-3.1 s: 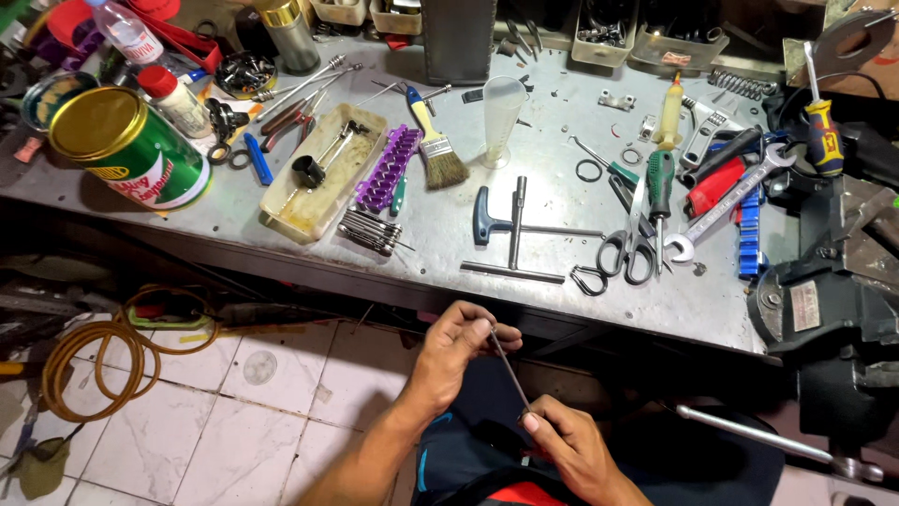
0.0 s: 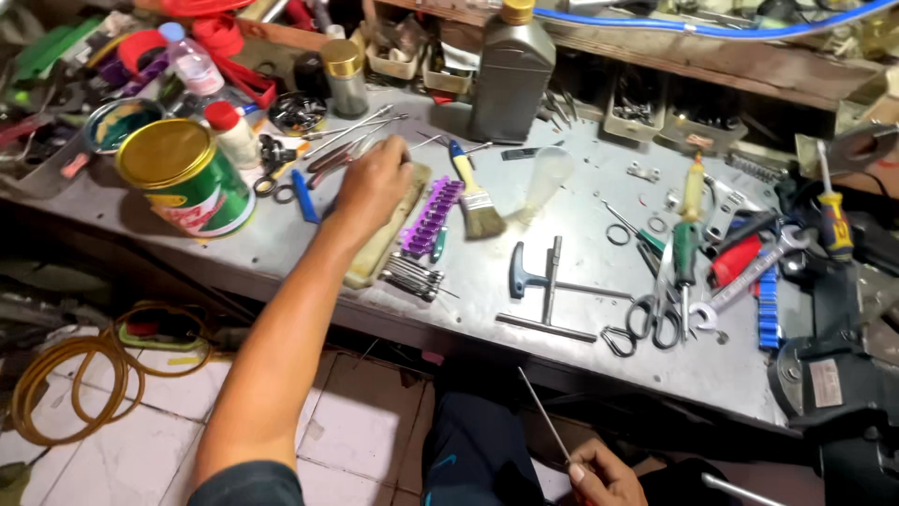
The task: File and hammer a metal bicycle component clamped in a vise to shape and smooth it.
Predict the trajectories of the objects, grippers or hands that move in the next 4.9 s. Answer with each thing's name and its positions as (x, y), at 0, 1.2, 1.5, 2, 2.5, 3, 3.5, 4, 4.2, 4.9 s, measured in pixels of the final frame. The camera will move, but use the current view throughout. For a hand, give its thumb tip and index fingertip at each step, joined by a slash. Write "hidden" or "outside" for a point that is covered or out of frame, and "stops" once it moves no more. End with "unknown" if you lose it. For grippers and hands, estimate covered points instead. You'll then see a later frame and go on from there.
quick-release skewer with red lever: hidden (615, 476) (606, 440) (587, 426) (581, 420) (621, 471) (626, 483) (619, 483) (624, 482) (633, 464)
small red skewer nut: hidden hidden hidden hidden hidden (663, 474) (671, 489) (660, 486) (661, 483) (665, 425)
left hand: (416, 178)/(413, 175) (609, 434)/(609, 428) (630, 471)/(633, 471) (598, 425)/(601, 428) (588, 418)/(593, 422) (599, 477)/(605, 471) (599, 487)/(605, 478) (598, 488)/(606, 478) (606, 491)/(613, 480) (627, 463)/(629, 475)

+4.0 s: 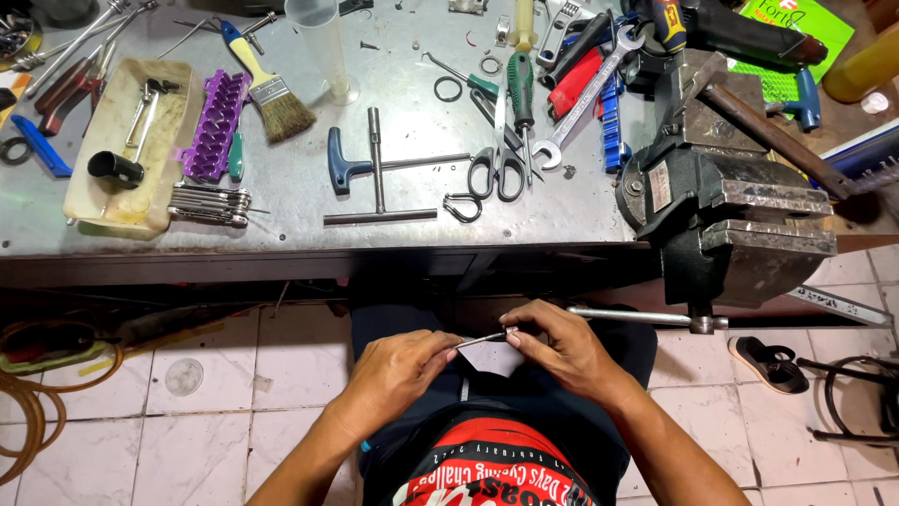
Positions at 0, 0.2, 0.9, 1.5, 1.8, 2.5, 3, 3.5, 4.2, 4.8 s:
quick-release skewer with red lever: (475, 342) (480, 340) (479, 321) (486, 289) (494, 293) (788, 246) (799, 240) (760, 234) (779, 236) (775, 234)
small red skewer nut: (513, 332) (517, 329) (504, 274) (502, 231) (520, 227) outside outside (893, 248) outside outside
left hand: (453, 354)/(463, 342) (461, 353)/(470, 341) (472, 322)/(483, 331) (485, 298)/(491, 298) (490, 301)/(501, 299) (695, 251)/(685, 234) (717, 230)/(703, 206) (633, 241)/(623, 217) (663, 219)/(661, 197) (663, 228)/(667, 200)
right hand: (513, 337)/(505, 323) (519, 324)/(515, 322) (501, 303)/(484, 281) (497, 269)/(489, 264) (506, 260)/(505, 263) (805, 306)/(808, 269) (743, 276)/(795, 225) (705, 273)/(780, 228) (711, 266)/(777, 219) (714, 255)/(774, 210)

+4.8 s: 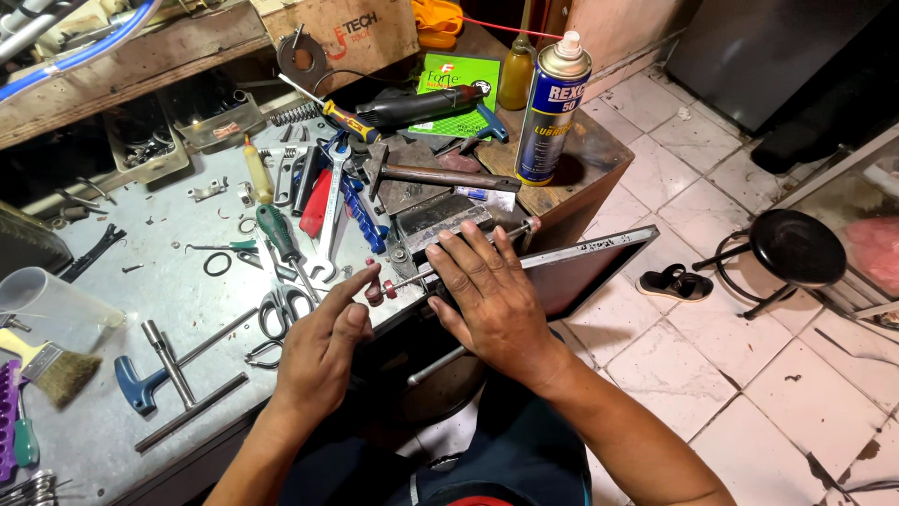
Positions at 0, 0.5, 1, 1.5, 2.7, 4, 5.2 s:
left hand: (359, 309)/(378, 275) (361, 322)/(379, 281) (366, 346)/(389, 315) (364, 343)/(383, 331) (362, 319)/(377, 290) (372, 314)/(367, 277) (372, 344)/(366, 328)
right hand: (429, 296)/(430, 249) (429, 299)/(426, 253) (428, 299)/(424, 255) (427, 299)/(422, 255) (420, 298)/(413, 239) (424, 303)/(410, 238) (443, 309)/(439, 264)

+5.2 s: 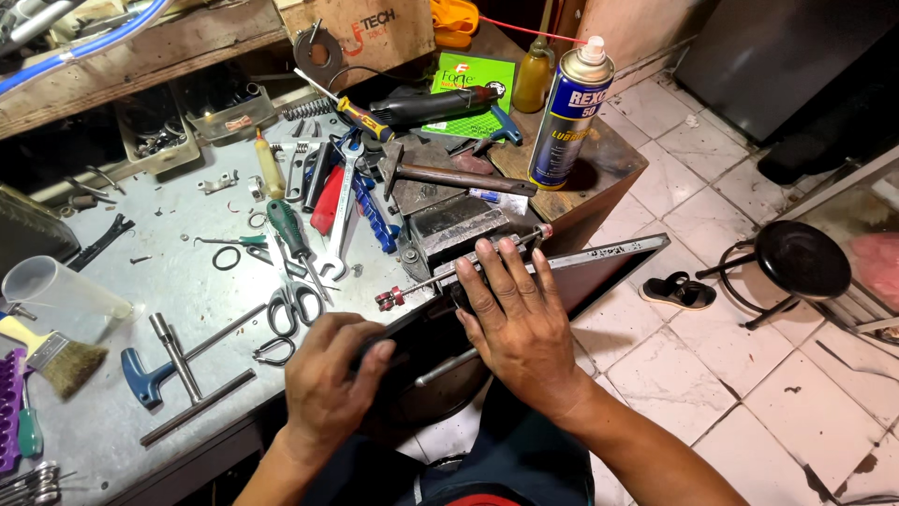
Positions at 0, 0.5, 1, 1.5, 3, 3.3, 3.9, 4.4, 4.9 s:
quick-release skewer with red lever: (465, 266) (465, 267) (464, 267) (465, 266) (475, 266) (474, 266) (470, 268) (472, 272) (456, 234)
small red skewer nut: (544, 232) (547, 230) (544, 230) (545, 229) (554, 234) (552, 233) (549, 234) (549, 235) (517, 210)
left hand: (388, 340)/(382, 323) (373, 370)/(383, 365) (356, 325)/(363, 316) (356, 353)/(366, 335) (410, 309)/(412, 280) (409, 305)/(411, 275) (408, 307)/(408, 282) (435, 297)/(427, 279) (407, 256)/(405, 248)
right hand: (459, 308)/(458, 262) (458, 308)/(458, 261) (459, 309)/(459, 262) (457, 309)/(459, 261) (474, 315)/(481, 268) (524, 306)/(527, 272) (481, 309)/(498, 260) (503, 297)/(512, 252) (516, 212)/(512, 196)

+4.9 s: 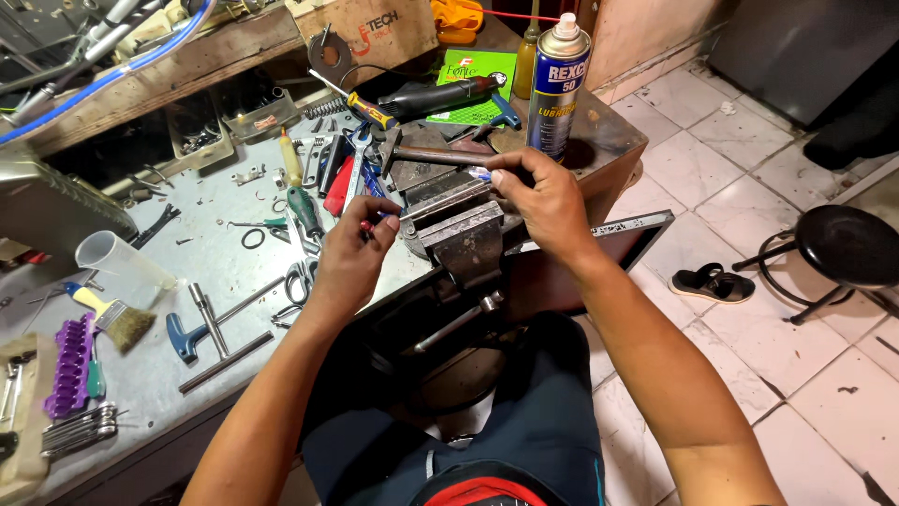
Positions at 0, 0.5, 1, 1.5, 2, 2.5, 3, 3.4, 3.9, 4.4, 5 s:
quick-release skewer with red lever: (437, 200) (438, 199) (439, 203) (444, 203) (442, 200) (442, 202) (443, 204) (440, 201) (373, 259) (328, 314) (371, 363)
small red skewer nut: (493, 176) (487, 176) (488, 176) (493, 181) (493, 179) (494, 179) (495, 182) (492, 180) (436, 264) (377, 342) (380, 303)
left hand: (392, 220)/(393, 214) (392, 217)/(396, 215) (396, 219)/(400, 219) (402, 219)/(402, 212) (402, 217)/(403, 211) (403, 222)/(402, 214) (395, 220)/(400, 215) (395, 221)/(399, 215) (341, 254)/(344, 236) (310, 301)/(314, 281) (363, 409)/(383, 389)
right hand: (492, 178)/(488, 164) (493, 172)/(487, 161) (493, 172)/(488, 164) (495, 175)/(490, 168) (494, 174)/(491, 167) (494, 173)/(491, 165) (494, 177)/(491, 170) (491, 177)/(488, 169) (413, 279)/(406, 254) (346, 373)/(340, 341) (356, 316)/(361, 297)

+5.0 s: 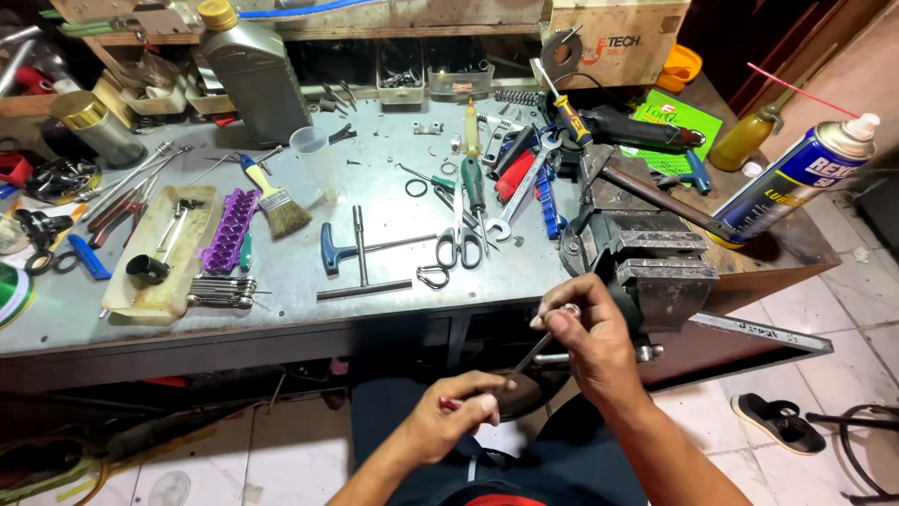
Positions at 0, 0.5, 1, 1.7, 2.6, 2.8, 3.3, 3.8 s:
quick-release skewer with red lever: (524, 361) (393, 339) (389, 197) (394, 212) hidden hidden hidden hidden
small red skewer nut: (567, 312) (462, 226) (388, 165) (376, 181) hidden hidden hidden hidden
left hand: (496, 399)/(515, 389) (406, 320)/(409, 311) (400, 236)/(383, 204) (381, 500)/(365, 479) outside outside outside outside
right hand: (556, 317)/(557, 299) (515, 328)/(505, 291) (491, 428)/(482, 411) (485, 480)/(482, 464) (414, 502)/outside outside outside outside

